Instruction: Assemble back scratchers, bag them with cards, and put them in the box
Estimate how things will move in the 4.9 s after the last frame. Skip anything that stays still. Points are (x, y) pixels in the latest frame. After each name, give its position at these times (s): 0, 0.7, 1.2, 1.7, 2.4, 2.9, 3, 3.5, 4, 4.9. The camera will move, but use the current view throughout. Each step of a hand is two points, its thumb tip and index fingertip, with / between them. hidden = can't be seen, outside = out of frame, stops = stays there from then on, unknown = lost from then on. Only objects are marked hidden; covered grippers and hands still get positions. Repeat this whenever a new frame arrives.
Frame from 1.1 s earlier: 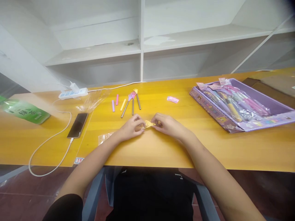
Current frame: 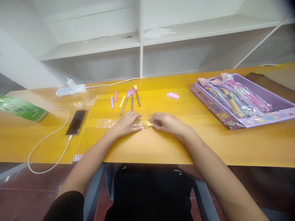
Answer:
yellow back scratcher: (152, 125) (151, 124) (159, 123) (158, 121) (159, 119) (159, 118) (159, 118) (157, 120) (157, 118) (153, 120)
clear plastic bag: (116, 125) (117, 125) (117, 125) (117, 127) (128, 124) (128, 124) (128, 124) (126, 124) stops
left hand: (141, 128)/(142, 119) (143, 129)/(143, 121) (143, 127)/(142, 120) (143, 127)/(143, 119) (141, 121)/(141, 112) (141, 120)/(142, 110) (141, 121)/(142, 111) (143, 125)/(145, 114) (142, 125)/(146, 115) (143, 128)/(145, 114)
right hand: (154, 126)/(152, 124) (153, 124)/(152, 123) (162, 124)/(161, 123) (161, 122)/(162, 122) (162, 121)/(162, 120) (162, 119)/(162, 119) (161, 119)/(162, 119) (160, 121)/(161, 123) (161, 118)/(161, 120) (154, 122)/(155, 121)

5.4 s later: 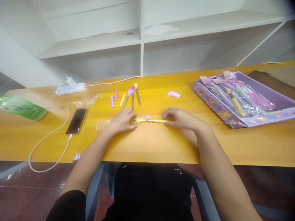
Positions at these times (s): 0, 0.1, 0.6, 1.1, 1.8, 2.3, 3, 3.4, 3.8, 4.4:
yellow back scratcher: (153, 121) (152, 120) (150, 119) (145, 121) (144, 121) (142, 122) (140, 123) (137, 123) stops
clear plastic bag: (125, 122) (125, 122) (126, 123) (127, 124) (132, 123) (134, 122) (133, 123) (134, 123) stops
left hand: (136, 125)/(137, 119) (136, 125)/(136, 119) (138, 124)/(140, 117) (141, 127)/(142, 118) (139, 125)/(140, 121) stops
right hand: (165, 123)/(164, 119) (169, 122)/(167, 120) (167, 120)/(164, 119) (159, 121)/(158, 121) (159, 120)/(158, 120) (160, 122)/(159, 121) (160, 121)/(158, 123) (154, 123)/(156, 123) (154, 124)/(155, 125) (154, 123)/(147, 114)

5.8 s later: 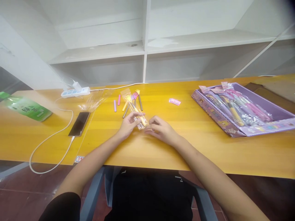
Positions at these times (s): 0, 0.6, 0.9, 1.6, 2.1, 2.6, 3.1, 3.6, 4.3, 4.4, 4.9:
yellow back scratcher: (136, 111) (141, 110) (141, 110) (145, 111) (144, 113) (149, 124) (153, 138) (152, 145) stops
clear plastic bag: (135, 110) (140, 110) (139, 108) (144, 110) (144, 111) (148, 122) (151, 137) (150, 143) stops
left hand: (142, 120)/(141, 116) (145, 123)/(147, 125) (148, 131)/(149, 123) (148, 131)/(151, 125) (149, 132)/(151, 126) (149, 141)/(152, 132) (145, 122)/(147, 118) (142, 121)/(143, 114) (142, 121)/(143, 116) (142, 121)/(143, 116) (141, 118)/(139, 119)
right hand: (147, 131)/(144, 129) (145, 132)/(146, 131) (146, 130)/(149, 127) (146, 131)/(154, 136) (148, 129)/(155, 137) (156, 118)/(152, 122) (148, 125)/(147, 124) (146, 133)/(144, 132) (147, 132)/(145, 131) (147, 132)/(145, 131) (145, 134)/(144, 133)

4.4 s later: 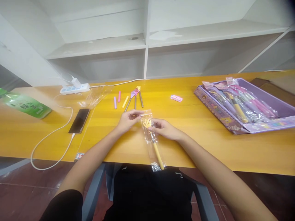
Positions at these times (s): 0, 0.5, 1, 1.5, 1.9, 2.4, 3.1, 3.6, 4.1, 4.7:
yellow back scratcher: (153, 141) (153, 143) (155, 148) (154, 144) (152, 144) (147, 142) (150, 149) (152, 151) (153, 153) (153, 155)
clear plastic bag: (152, 139) (151, 141) (152, 146) (152, 142) (151, 143) (146, 141) (149, 146) (151, 150) (152, 152) (152, 154)
pink label card: (177, 98) (177, 98) (177, 98) (174, 97) (175, 98) (178, 97) (178, 98) (157, 105) (152, 110) (148, 119)
left hand: (143, 118)/(144, 113) (142, 115)/(140, 116) (138, 113)/(139, 116) (143, 117)/(142, 112) (139, 114)/(143, 111) (137, 110)/(135, 114) (141, 114)/(144, 114) (136, 110)/(149, 114) (135, 109)/(149, 115) (134, 109)/(150, 117)
right hand: (148, 129)/(146, 128) (146, 131)/(145, 130) (146, 137)/(146, 135) (173, 100)/(175, 100) (176, 100)/(179, 99) (180, 100)/(182, 96) (179, 97)/(182, 97) (159, 108)/(157, 106) (155, 112)/(157, 110) (152, 119)/(151, 119)

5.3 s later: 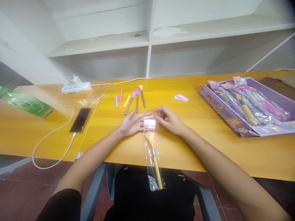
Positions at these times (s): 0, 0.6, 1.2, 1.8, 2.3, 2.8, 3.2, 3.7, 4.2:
yellow back scratcher: (154, 157) (155, 157) (151, 151) (150, 155) (149, 157) (148, 141) (158, 127) (164, 117) (264, 93)
clear plastic bag: (153, 155) (153, 155) (149, 149) (148, 153) (148, 155) (146, 140) (156, 126) (163, 116) (261, 91)
pink label card: (149, 124) (151, 125) (149, 120) (151, 122) (151, 124) (143, 112) (144, 104) (155, 95) (233, 71)
left hand: (137, 109)/(152, 114) (151, 125)/(151, 120) (148, 120)/(145, 120) (151, 125)/(144, 123) (150, 123)/(144, 120) (141, 111)/(138, 111) (135, 108)/(137, 108) (148, 126)/(148, 130) (149, 126)/(148, 132)
right hand: (155, 118)/(153, 114) (153, 116)/(153, 114) (152, 122)/(154, 125) (149, 127)/(152, 127) (150, 126)/(154, 129) (153, 120)/(154, 124) (151, 126)/(153, 126) (158, 110)/(159, 114) (269, 80)/(265, 84)

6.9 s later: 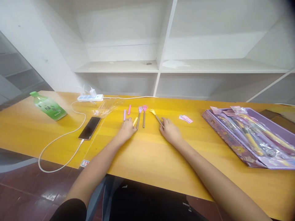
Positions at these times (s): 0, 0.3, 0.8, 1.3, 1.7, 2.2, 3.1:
yellow handle sleeve: (135, 122) (134, 118) (148, 126) (147, 127) (147, 128) (148, 129) (142, 126)
yellow claw on metal rod: (157, 118) (162, 112) (174, 118) (175, 121) (172, 123) (174, 124) (165, 125)
left hand: (133, 127)/(133, 122) (132, 123)/(132, 124) (146, 128)/(144, 131) (146, 128)/(142, 133) (147, 130)/(144, 133) (147, 130)/(146, 133) (144, 127)/(144, 127)
right hand: (162, 126)/(162, 119) (164, 120)/(164, 122) (166, 121)/(165, 124) (171, 118)/(168, 122) (169, 120)/(165, 123) (169, 122)/(164, 126) (175, 118)/(178, 125)

